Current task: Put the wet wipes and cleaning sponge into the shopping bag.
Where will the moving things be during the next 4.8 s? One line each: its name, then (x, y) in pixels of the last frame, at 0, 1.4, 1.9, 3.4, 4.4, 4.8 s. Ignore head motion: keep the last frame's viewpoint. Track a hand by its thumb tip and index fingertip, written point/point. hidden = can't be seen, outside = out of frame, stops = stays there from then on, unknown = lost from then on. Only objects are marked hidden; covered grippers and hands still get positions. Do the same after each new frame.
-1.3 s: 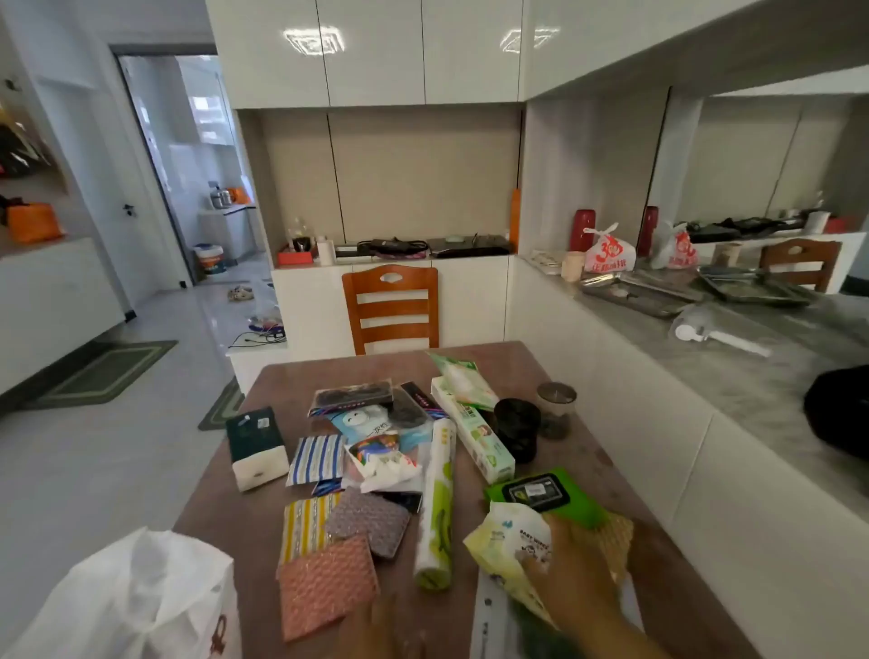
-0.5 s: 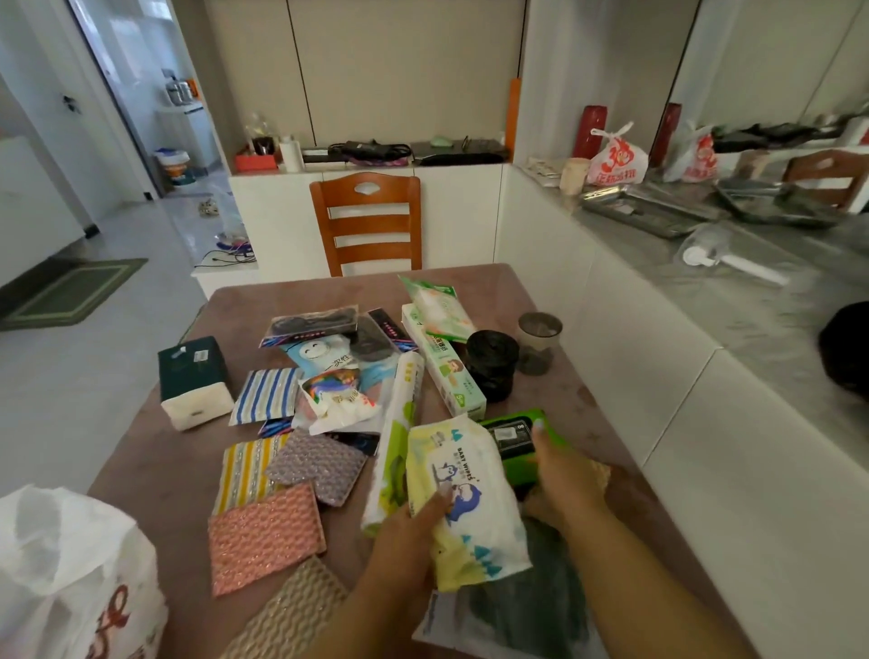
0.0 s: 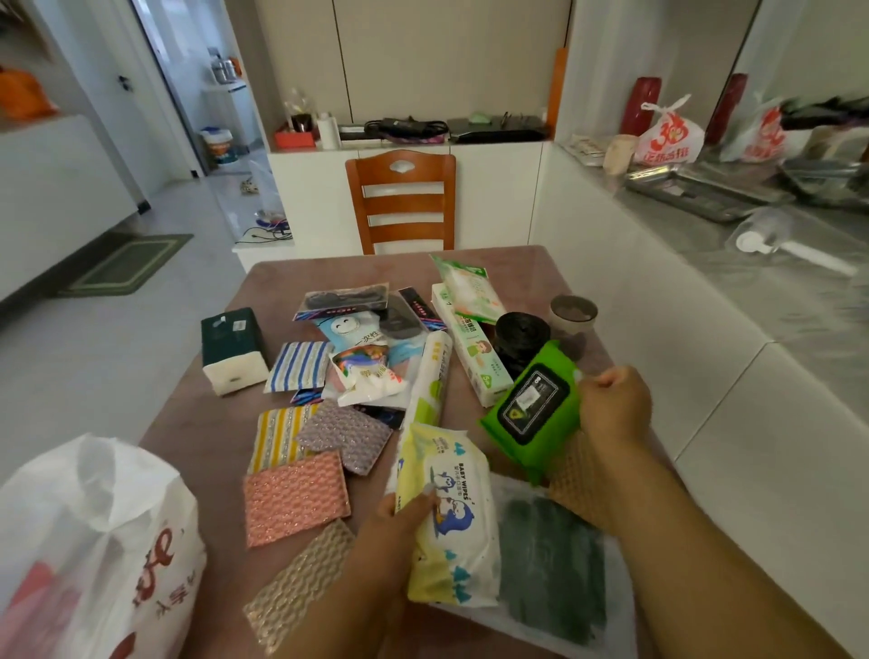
yellow and white baby wipes pack: (449, 516) outside outside hidden hidden hidden
green wet wipes pack: (535, 408) outside (8, 638) stops
white plastic shopping bag: (95, 557) outside outside (28, 604) stops
pink sponge: (296, 497) (296, 497) (296, 497) (324, 532) (378, 552) (331, 553)
yellow striped sponge: (282, 435) (282, 435) (282, 435) (271, 443) (329, 430) (306, 411)
purple-gray sponge: (345, 435) (345, 435) (345, 435) (323, 432) (377, 435) hidden
beige sponge: (299, 584) (299, 584) (299, 584) (331, 484) (393, 488) (325, 498)
orange sponge: (581, 482) (581, 482) (581, 482) (581, 482) (546, 442) (387, 460)
left hand: (440, 490)/(443, 497) outside outside (308, 460)/(300, 481) (381, 465)/(369, 470) (315, 443)/(336, 460)
right hand: (581, 371)/(593, 386) outside (227, 516)/(213, 510) (303, 482)/(343, 423) (547, 434)/(575, 434) (351, 459)/(358, 449)

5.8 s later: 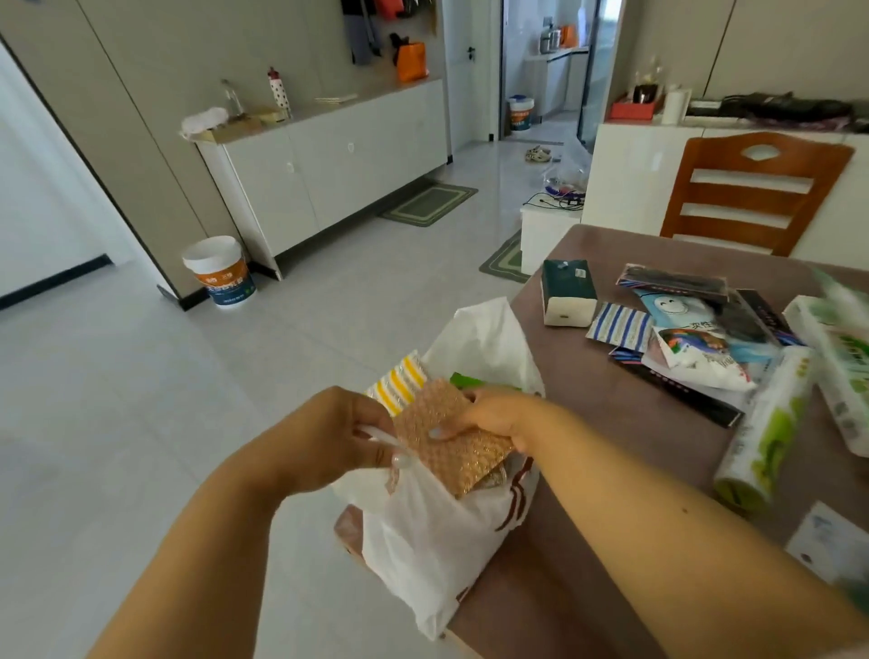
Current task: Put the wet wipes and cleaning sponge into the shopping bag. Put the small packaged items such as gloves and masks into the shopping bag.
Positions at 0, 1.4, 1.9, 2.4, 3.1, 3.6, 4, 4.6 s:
white plastic shopping bag: (441, 496) (525, 410) (503, 426) (497, 422) (564, 404) stops
yellow striped sponge: (399, 386) hidden hidden (466, 372) (466, 372) (466, 372) hidden hidden
beige sponge: (492, 477) hidden (559, 380) (559, 380) (559, 380) (559, 380) hidden hidden
orange sponge: (452, 435) hidden hidden hidden (593, 402) hidden hidden hidden
packet with dark green pad: (831, 550) (831, 550) (831, 550) (831, 550) outside outside (692, 259) (682, 244)
white packet with colorful top: (702, 357) (702, 357) (702, 357) (702, 357) (702, 357) (706, 354) (709, 352) (743, 340)
left hand: (410, 455)/(403, 453) (534, 235)/(513, 277) (573, 389)/(522, 334) (602, 382)/(548, 322) (828, 525)/(790, 506) (857, 328)/(808, 327) (670, 256)/(645, 254) (653, 236)/(652, 225)
right hand: (422, 442)/(434, 411) (668, 285)/(688, 304) (589, 370)/(599, 314) (603, 364)/(628, 308) (858, 591)/outside outside (715, 338)/(714, 341) (763, 316)/(753, 330)

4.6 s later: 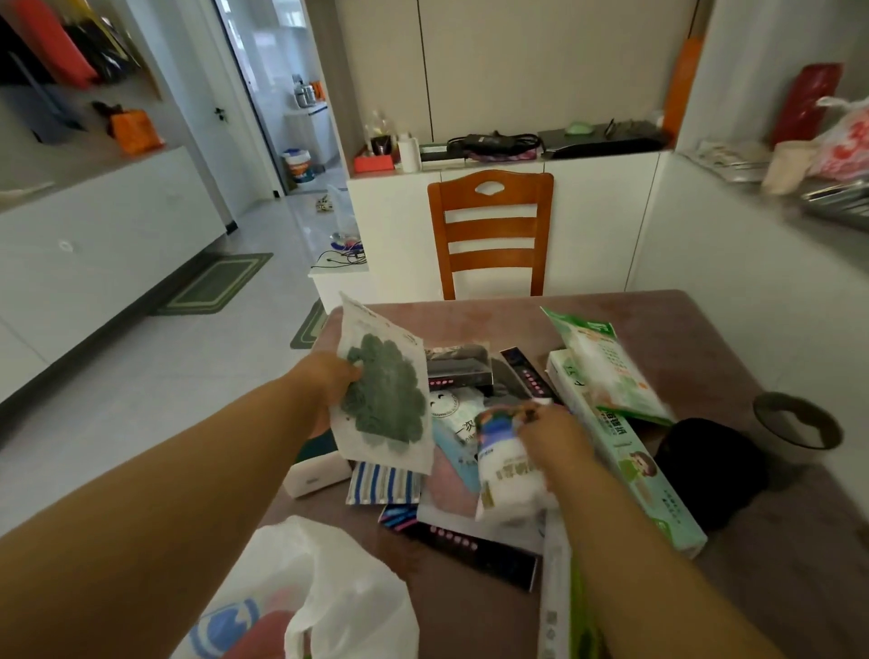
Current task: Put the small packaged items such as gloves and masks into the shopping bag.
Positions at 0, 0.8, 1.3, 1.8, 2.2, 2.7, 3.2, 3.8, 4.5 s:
packet with dark green pad: (384, 389) (451, 414) (457, 438) (450, 482) (444, 463) (467, 465) (471, 513) (461, 606) hidden
white packet with colorful top: (508, 465) (404, 413) (407, 429) (425, 462) (422, 448) (442, 446) (454, 470) (437, 578) hidden
clear packet of gray insoles: (519, 375) (512, 369) (488, 368) (431, 409) (428, 395) (433, 391) (440, 420) (474, 434) outside
clear packet of gray insoles: (458, 367) (458, 367) (458, 367) (458, 367) (469, 361) (475, 365) (434, 391) (436, 396) outside
left hand: (362, 368)/(364, 344) (407, 391)/(401, 402) (407, 395)/(401, 412) (412, 412)/(410, 420) (403, 408)/(402, 415) (410, 401)/(413, 407) (390, 375)/(436, 406) (442, 436)/(436, 422) outside
right hand: (519, 419)/(518, 435) (469, 395)/(518, 378) (487, 374)/(491, 372) (446, 412)/(437, 410) (483, 376)/(506, 376) (490, 385)/(477, 371) (465, 425)/(450, 396) (466, 413)/(451, 419) outside

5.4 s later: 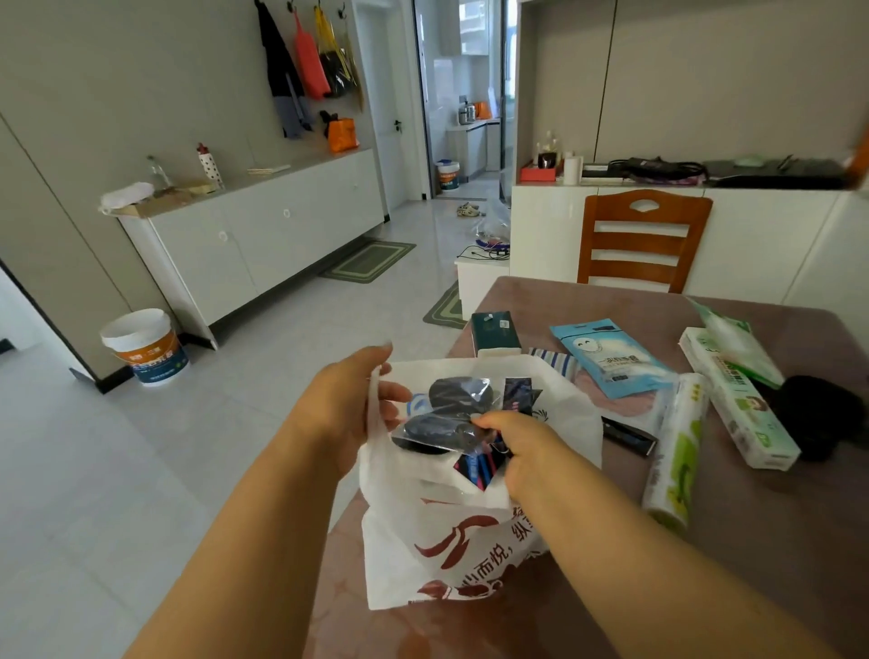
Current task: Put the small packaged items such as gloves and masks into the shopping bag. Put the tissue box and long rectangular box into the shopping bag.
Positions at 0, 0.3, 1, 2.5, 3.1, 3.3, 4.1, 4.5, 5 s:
white plastic shopping bag: (462, 496) (455, 493) (450, 494) (383, 460) stops
clear packet of gray insoles: (464, 414) (439, 421) (425, 425) stops
blue disposable gloves packet: (610, 356) (610, 356) (610, 356) (610, 356) (597, 362) stops
packet with pink pad: (627, 405) (627, 405) (627, 405) (627, 405) (619, 390) (621, 389) (611, 404) stops
packet with black patterned strip: (625, 435) (625, 435) (625, 435) (625, 435) (632, 434) (632, 426) (615, 446) stops
left hand: (388, 346)/(405, 373) (365, 299)/(398, 330) (357, 302)/(399, 328) (653, 311)/(671, 334) (620, 396)/(611, 407) (632, 395)/(620, 403) (613, 407)/(593, 421) (605, 412)/(592, 428) (592, 409)/(590, 427)
right hand: (461, 421)/(472, 432) (414, 417)/(438, 442) (520, 396)/(529, 397) (644, 348)/(643, 355) (623, 371)/(632, 362) (617, 362)/(628, 364) (624, 375)/(646, 360) (633, 366)/(650, 355) (634, 365)/(633, 361)

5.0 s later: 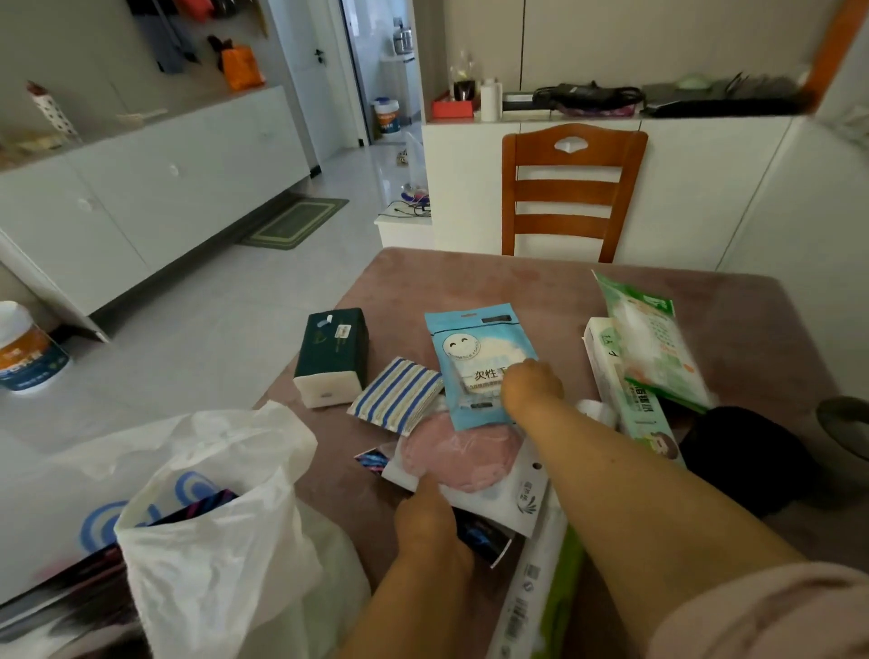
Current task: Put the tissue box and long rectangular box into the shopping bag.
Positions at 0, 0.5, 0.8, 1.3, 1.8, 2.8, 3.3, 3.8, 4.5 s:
white plastic shopping bag: (183, 537) (183, 537) (183, 537) (183, 537) (183, 537) (183, 537) (183, 537) (283, 602) (278, 588)
blue disposable gloves packet: (482, 364) (476, 354) (462, 432) (456, 474) (499, 478) (550, 392) (342, 286) (66, 451) (115, 574)
packet with pink pad: (466, 458) (462, 450) (484, 483) (405, 464) (402, 460) (436, 355) (96, 193) hidden hidden
packet with black patterned strip: (468, 530) (456, 513) (459, 506) (375, 451) (374, 453) hidden hidden hidden hidden
blue striped sponge: (396, 395) (396, 395) (396, 395) (387, 393) (493, 384) (553, 389) (180, 276) outside outside
left hand: (434, 471)/(441, 488) (428, 458)/(438, 468) (406, 432)/(441, 441) (467, 474)/(457, 478) (455, 462)/(462, 465) (484, 382)/(504, 402) (12, 331)/outside outside outside
right hand: (516, 381)/(519, 371) (503, 376)/(499, 376) (512, 434)/(500, 434) (401, 383)/(430, 362) (504, 364)/(507, 360) (549, 364)/(545, 360) (363, 228)/(363, 210) outside outside/(42, 600)

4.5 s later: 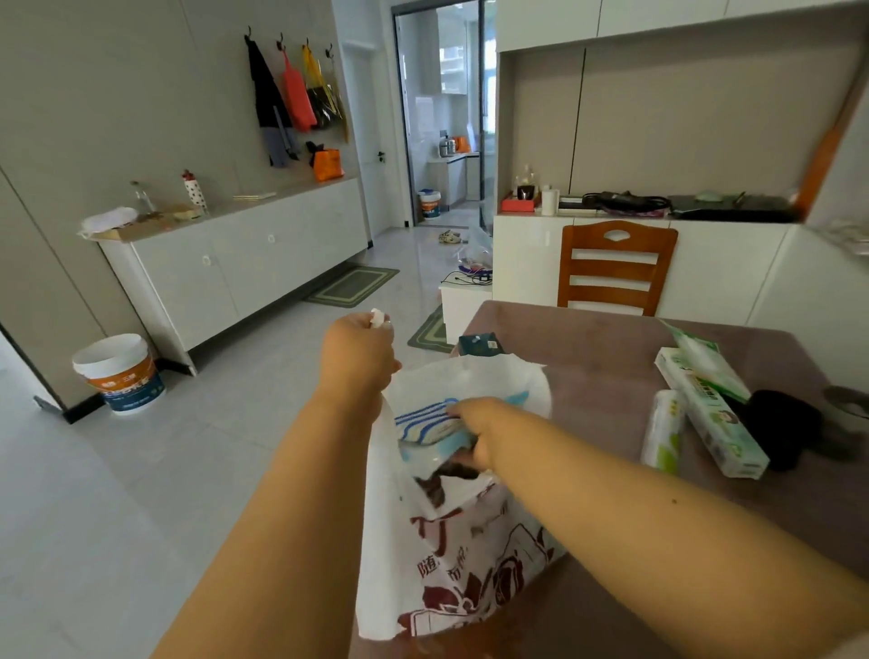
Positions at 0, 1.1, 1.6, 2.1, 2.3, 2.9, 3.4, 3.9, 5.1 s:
white plastic shopping bag: (455, 516) (453, 502) (405, 412) (405, 412) (405, 412) (405, 412) (405, 412) (405, 412) (446, 519)
blue disposable gloves packet: (448, 435) (409, 455) (409, 455) (409, 455) (409, 455) (409, 455) (409, 455) (409, 455) hidden
blue striped sponge: (428, 423) (424, 441) (424, 441) hidden hidden hidden hidden hidden hidden
dark green tissue pack: (481, 345) (481, 345) (481, 345) (481, 345) (481, 345) (487, 343) (603, 345) (663, 313) (419, 403)
green and white plastic packet: (706, 360) (706, 360) (706, 360) (706, 360) (706, 360) (705, 358) (622, 317) (682, 334) (462, 361)
left hand: (388, 320)/(397, 319) (399, 320)/(400, 343) (582, 287)/(593, 289) (645, 296)/(635, 304) (593, 300)/(580, 304) (509, 361)/(471, 348) (608, 333)/(588, 352) (694, 339)/(642, 318) (363, 314)/(380, 329)
right hand: (441, 416)/(445, 426) (540, 275)/(514, 320) (609, 296)/(583, 333) (695, 326)/(688, 348) (679, 334)/(700, 343) (699, 359)/(699, 358) (647, 323)/(647, 329) (654, 287)/(651, 310) (417, 381)/(421, 399)

